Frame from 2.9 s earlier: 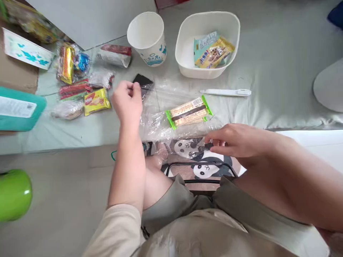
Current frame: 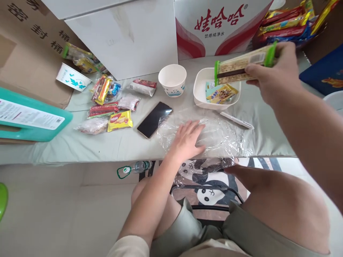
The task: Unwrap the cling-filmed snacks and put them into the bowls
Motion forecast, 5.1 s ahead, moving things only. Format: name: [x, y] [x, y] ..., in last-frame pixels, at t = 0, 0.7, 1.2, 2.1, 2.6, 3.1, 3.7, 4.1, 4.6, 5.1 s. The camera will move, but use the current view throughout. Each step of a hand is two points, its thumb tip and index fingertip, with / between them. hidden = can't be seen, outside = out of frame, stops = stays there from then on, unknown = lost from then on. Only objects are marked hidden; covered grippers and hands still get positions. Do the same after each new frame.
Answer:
green-edged sesame bar packets: [244, 65] [210, 84] stops
clear cling film sheet: [206, 137] [204, 140] [209, 137] [203, 138] [205, 134] [212, 137] [207, 157] [209, 150] [217, 149] [214, 148]
white utility knife: [236, 120] [229, 117] [230, 121] [235, 134] stops
left hand: [202, 145]/[204, 127] [204, 149]/[206, 133] [197, 133]/[190, 119] [161, 111]/[155, 113] [158, 110]/[153, 114] [173, 141]/[184, 134] [165, 131]/[168, 131] [217, 210]/[201, 168] [192, 181]/[199, 188] [181, 172]/[191, 181]
right hand: [243, 72]/[262, 49] [235, 118]/[239, 110] [236, 116]/[231, 109] [241, 114]/[243, 103] [214, 161]/[210, 162] unknown

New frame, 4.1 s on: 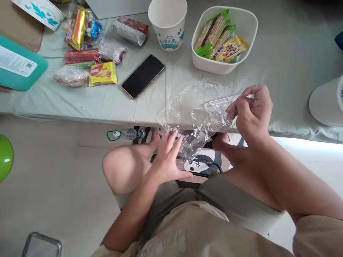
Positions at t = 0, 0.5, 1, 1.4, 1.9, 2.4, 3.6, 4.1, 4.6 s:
clear cling film sheet: [196, 118] [204, 117] [201, 115] [198, 114] [198, 113] [207, 116] [220, 117] [217, 102] [215, 105]
left hand: [191, 172]/[184, 134] [170, 144]/[177, 152] [162, 135]/[171, 146] [165, 141]/[168, 150] [173, 137]/[169, 139] [187, 147]/[181, 149] [204, 117]/[206, 118] [201, 109]/[195, 122] [194, 111]/[193, 107]
right hand: [237, 106]/[244, 98] [241, 94]/[249, 92] [232, 87]/[235, 93] [220, 89]/[226, 93] [215, 93]/[222, 85] [238, 108]/[234, 99] [228, 129]/[225, 124] [231, 108]/[229, 118] [235, 109]/[244, 87]

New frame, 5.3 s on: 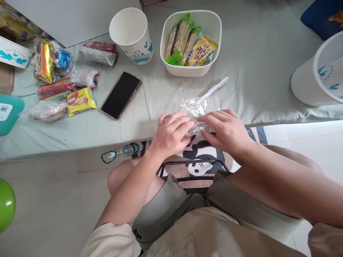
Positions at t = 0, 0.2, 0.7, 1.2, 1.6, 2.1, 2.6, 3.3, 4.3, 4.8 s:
clear cling film sheet: [199, 114] [196, 114] [196, 113] [190, 113] [198, 128] [197, 133] [196, 135] [194, 121] [176, 108] [119, 29]
left hand: [188, 134]/[193, 127] [178, 123]/[182, 124] [178, 116]/[180, 108] [175, 114]/[176, 104] [170, 110]/[170, 106] [195, 135]/[197, 119] [185, 131]/[193, 122] [190, 126]/[187, 126] [159, 103]/[150, 92] [106, 84]/[108, 84]
right hand: [203, 128]/[198, 123] [205, 130]/[201, 114] [213, 113]/[211, 107] [201, 121]/[191, 118] [205, 129]/[200, 132] [205, 125]/[199, 131] [201, 130]/[192, 131] [198, 123]/[192, 125] [177, 113]/[189, 114] [127, 31]/[124, 31]

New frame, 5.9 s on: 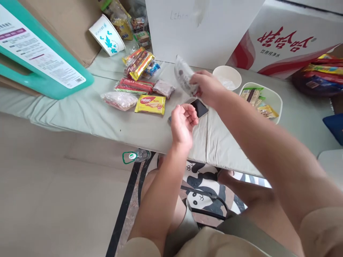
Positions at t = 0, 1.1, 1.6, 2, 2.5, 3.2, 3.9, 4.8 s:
white utility knife: hidden [269, 143] [264, 151] [254, 153] [244, 156] [274, 141] [278, 145] [278, 145]
bundle of red, white and brown snack bars: [185, 76] [240, 126] [240, 131] [246, 133] [223, 119] [241, 146] [248, 152] [237, 139]
clear cling film sheet: hidden hidden hidden hidden hidden hidden [266, 137] [251, 121]
left hand: [176, 99]/[190, 111] [247, 125]/[237, 123] [245, 134]/[237, 130] [253, 139]/[242, 134] [228, 117]/[227, 111] [248, 148]/[240, 140] [255, 155]/[246, 143] [244, 134]/[237, 130]
right hand: [191, 83]/[193, 82] [269, 143]/[265, 144] [273, 149]/[257, 160] [263, 147]/[249, 160] [248, 156]/[244, 164] [273, 144]/[272, 139] [281, 140]/[274, 143] [254, 155]/[253, 158]

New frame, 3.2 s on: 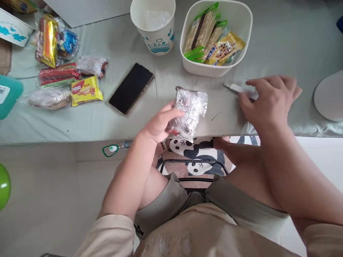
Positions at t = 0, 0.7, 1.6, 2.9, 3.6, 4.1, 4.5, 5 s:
bundle of red, white and brown snack bars: [188, 113] [199, 118] [186, 105] [211, 112] [209, 114] [213, 106] [225, 104] [271, 80]
clear cling film sheet: hidden [214, 90] [185, 74] [206, 120] [185, 117] [198, 77] [185, 97] [178, 108]
left hand: [187, 114]/[190, 104] [193, 121]/[197, 106] [182, 96]/[182, 92] [197, 101]/[193, 95] [173, 72]/[174, 82] unknown
right hand: [239, 95]/[239, 89] [234, 88]/[231, 95] [203, 120]/[202, 123] [197, 118]/[207, 101] [226, 94]/[197, 104] [230, 89]/[203, 93] [239, 83]/[209, 89] [281, 69]/[266, 71]

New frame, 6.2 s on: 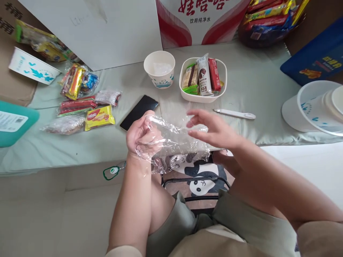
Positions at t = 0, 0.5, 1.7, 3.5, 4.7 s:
clear cling film sheet: [171, 141] [197, 134] [188, 128] [187, 128] [191, 126]
left hand: [145, 109]/[145, 125] [164, 118]/[167, 114] [159, 113]/[155, 111] [146, 108]/[145, 106] [203, 146]/[203, 146]
right hand: [190, 127]/[188, 117] [227, 102]/[228, 108] [217, 118]/[223, 113] [220, 106]/[221, 111] [213, 108]/[215, 108]

